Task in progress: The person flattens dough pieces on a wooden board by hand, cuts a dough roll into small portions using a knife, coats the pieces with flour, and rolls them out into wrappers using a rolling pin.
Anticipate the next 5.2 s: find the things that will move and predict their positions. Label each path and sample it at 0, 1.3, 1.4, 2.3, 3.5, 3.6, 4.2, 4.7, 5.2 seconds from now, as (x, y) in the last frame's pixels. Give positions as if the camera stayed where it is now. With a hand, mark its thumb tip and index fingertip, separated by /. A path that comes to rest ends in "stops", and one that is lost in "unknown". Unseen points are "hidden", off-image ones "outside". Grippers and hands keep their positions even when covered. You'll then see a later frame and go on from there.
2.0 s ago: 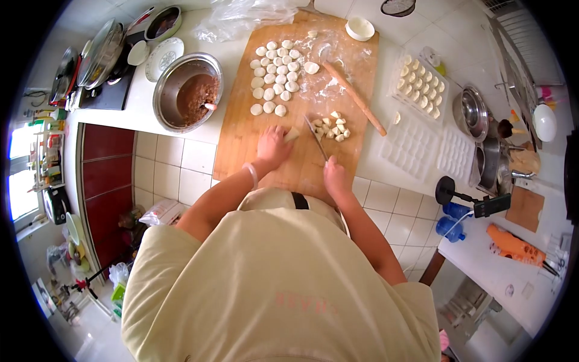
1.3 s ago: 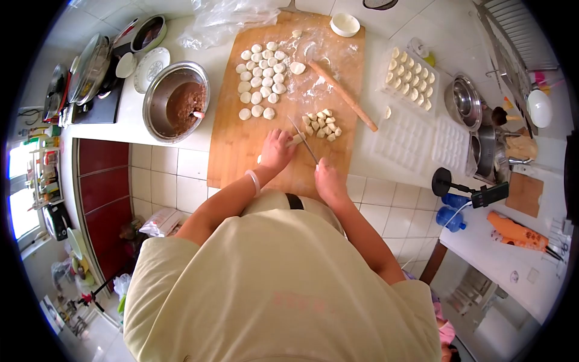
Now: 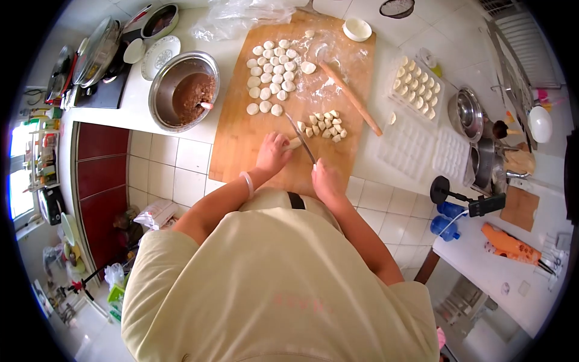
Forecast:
black-handled kitchen knife: (301, 138) (293, 139) (289, 144) (276, 140) (265, 151) (267, 148) (268, 164) (356, 120) (350, 69)
dough roll: (292, 144) (285, 147) (284, 149) (270, 148) (262, 157) (263, 158) (265, 164) hidden hidden
pile of cut dough pieces: (325, 126) (325, 126) (325, 126) (325, 126) (325, 126) (325, 126) (325, 126) (322, 126) (279, 126)
left hand: (289, 151)/(286, 143) (280, 154)/(277, 147) (280, 156)/(278, 149) (268, 153)/(263, 148) (261, 160)/(255, 157) (261, 163)/(256, 160) (265, 173)/(261, 169) (319, 139)/(322, 126) (295, 146)/(306, 137)
right hand: (314, 166)/(318, 166) (307, 165)/(311, 165) (305, 169)/(310, 170) (291, 163)/(297, 162) (284, 170)/(290, 170) (283, 169)/(289, 168) (292, 178)/(295, 178) (346, 151)/(350, 149) (360, 90)/(365, 78)

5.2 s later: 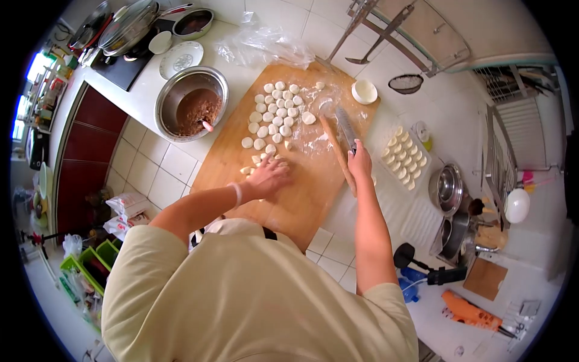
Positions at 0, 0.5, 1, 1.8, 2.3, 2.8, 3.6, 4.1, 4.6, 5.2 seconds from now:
pile of cut dough pieces: (267, 163) (256, 171) (258, 174) (273, 194) (269, 189) stops
small dough piece: hidden hidden hidden (281, 160) (288, 139) (305, 141) (311, 157) (311, 153) (312, 148) (312, 148)
small dough piece: hidden hidden hidden hidden hidden hidden hidden hidden (296, 144) (305, 153)
left hand: (277, 189)/(289, 183) (282, 185)/(284, 177) (266, 201)/(268, 175) (263, 194)/(267, 174) (253, 182)/(255, 166) (246, 175)/(247, 161) stops
right hand: (350, 152)/(358, 141) (363, 96)/(365, 91) (348, 96)/(346, 95) (288, 191)/(287, 187) (286, 151)/(287, 142) (308, 143)/(310, 135) (304, 165)/(314, 155) (305, 162)/(310, 147) (295, 147)/(295, 140) (299, 153)/(307, 141)

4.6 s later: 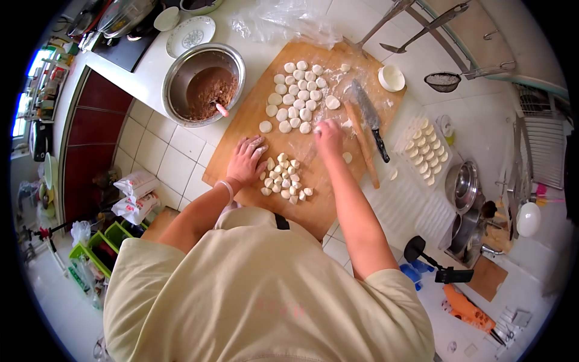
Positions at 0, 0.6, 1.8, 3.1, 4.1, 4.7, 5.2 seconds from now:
wooden rolling pin: (363, 143) (363, 143) (363, 143) (363, 143) (363, 143) (363, 143) (358, 129)
small dough piece: (318, 130) (327, 139) hidden (357, 141) stops
small dough piece: hidden hidden (313, 129) (327, 142) hidden (359, 141) (359, 141)
small dough piece: hidden hidden hidden hidden (328, 145) (340, 146) (350, 148)
right hand: (317, 133)/(317, 126) (321, 140)/(330, 127) (319, 140)/(322, 132) (323, 147)/(324, 139) (320, 149)/(326, 140) (308, 136)/(322, 118) (361, 142)/(367, 134)

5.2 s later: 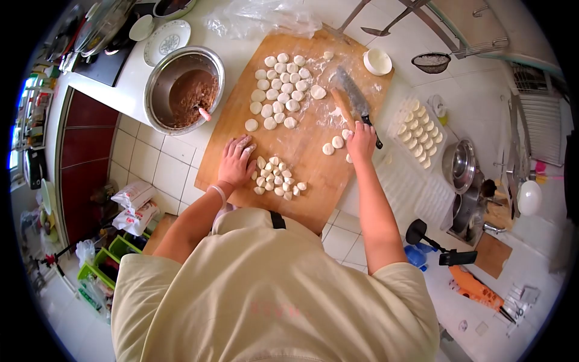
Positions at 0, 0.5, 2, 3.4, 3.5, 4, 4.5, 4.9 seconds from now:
black-handled kitchen knife: (358, 101) (371, 97) stops
wooden rolling pin: (347, 118) (363, 106) stops
small dough piece: hidden hidden (313, 118) (339, 161) stops
small dough piece: hidden hidden hidden hidden (284, 170) (313, 119) (336, 113) (319, 121)
right hand: (352, 130)/(356, 121) (340, 118)/(347, 105) (315, 120)/(316, 112) (294, 165)/(295, 159) (286, 168)/(286, 161) (308, 121)/(310, 114) (330, 116)/(330, 111) (318, 128)/(320, 123)

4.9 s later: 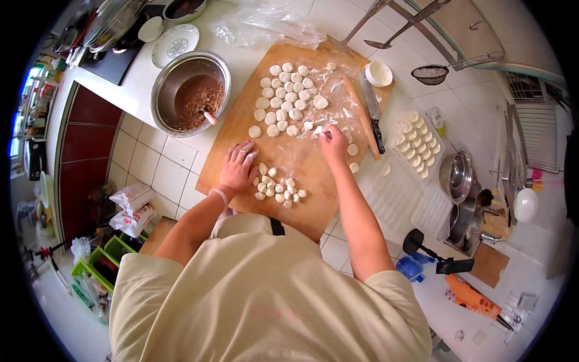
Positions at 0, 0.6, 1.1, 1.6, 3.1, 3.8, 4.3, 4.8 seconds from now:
small dough piece: (320, 130) hidden hidden (342, 134) stops
small dough piece: (308, 126) (308, 126) (308, 126) (315, 145) (337, 159) stops
small dough piece: hidden hidden hidden hidden hidden (308, 134) (315, 144) (329, 144)
right hand: (319, 137)/(321, 132) (324, 125)/(334, 112) (325, 127)/(331, 118) (310, 151)/(316, 141) (301, 164)/(300, 158) (310, 136)/(310, 131) (314, 147)/(319, 137) (299, 134)/(318, 117)

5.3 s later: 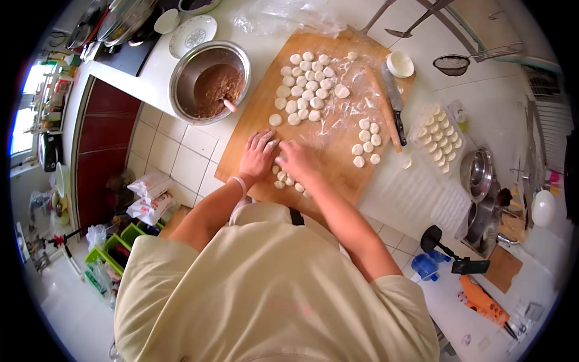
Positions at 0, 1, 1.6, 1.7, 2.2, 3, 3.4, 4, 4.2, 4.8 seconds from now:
small dough piece: (280, 152) (334, 132) (349, 141) stops
small dough piece: hidden hidden hidden hidden (307, 138) (338, 125) (345, 126) (357, 126) stops
small dough piece: hidden hidden hidden hidden hidden (325, 153) (325, 153) (323, 150) (327, 131) (329, 140)
small dough piece: hidden hidden hidden hidden (297, 152) (297, 152) (297, 152) (297, 142) (308, 129) (297, 137)
left hand: (272, 152)/(276, 140) (272, 153)/(276, 141) (274, 165)/(280, 153) (279, 170)/(286, 160) (303, 133)/(305, 131) (298, 143)/(301, 140) (295, 140)/(298, 137) (298, 155)/(302, 146) (309, 143)/(310, 135) (299, 143)/(298, 132)
right hand: (284, 155)/(285, 146) (330, 135)/(336, 126) (332, 138)/(335, 129) (323, 151)/(323, 143) (313, 145)/(317, 135) (330, 129)/(340, 121) (320, 115)/(339, 99) (322, 149)/(322, 142) (323, 133)/(325, 127) (325, 143)/(330, 134)

